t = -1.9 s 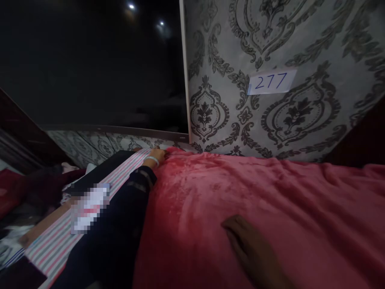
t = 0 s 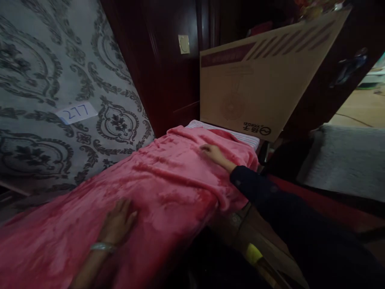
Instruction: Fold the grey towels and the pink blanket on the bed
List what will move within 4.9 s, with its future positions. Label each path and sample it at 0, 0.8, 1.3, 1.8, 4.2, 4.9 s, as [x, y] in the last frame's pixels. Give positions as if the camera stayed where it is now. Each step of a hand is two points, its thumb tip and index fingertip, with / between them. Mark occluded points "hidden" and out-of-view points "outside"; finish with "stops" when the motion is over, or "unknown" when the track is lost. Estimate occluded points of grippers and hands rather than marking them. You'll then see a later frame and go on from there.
pink plush blanket: [138, 201] [147, 205] [158, 203] [152, 198] stops
left hand: [134, 212]/[132, 199] [193, 219]/[198, 218] [204, 234]/[209, 231] [170, 177]/[170, 170] [165, 175]/[162, 168] [166, 174]/[162, 168]
right hand: [206, 151]/[200, 148] [236, 138]/[237, 140] [250, 137]/[250, 136] [232, 133]/[231, 131] [205, 130]/[206, 130] unknown

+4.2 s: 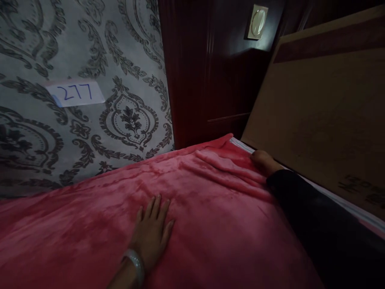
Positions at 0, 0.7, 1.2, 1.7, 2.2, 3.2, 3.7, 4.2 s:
pink plush blanket: [150, 229] [146, 232] [143, 234] [146, 234] [149, 235] [144, 230] [144, 224] [140, 221]
left hand: [169, 220]/[169, 201] [171, 220]/[169, 201] [175, 222]/[172, 201] [175, 223]/[173, 203] [177, 224]/[173, 204] [173, 214]/[171, 196] stops

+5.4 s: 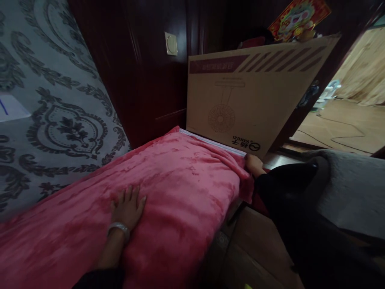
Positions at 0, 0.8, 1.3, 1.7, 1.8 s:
pink plush blanket: [114, 221] [118, 222] [118, 226] [125, 230] [126, 229]
right hand: [246, 159]/[245, 159] [217, 149]/[218, 151] [196, 140]/[195, 140] [189, 141]/[188, 138] [187, 143]/[185, 139]

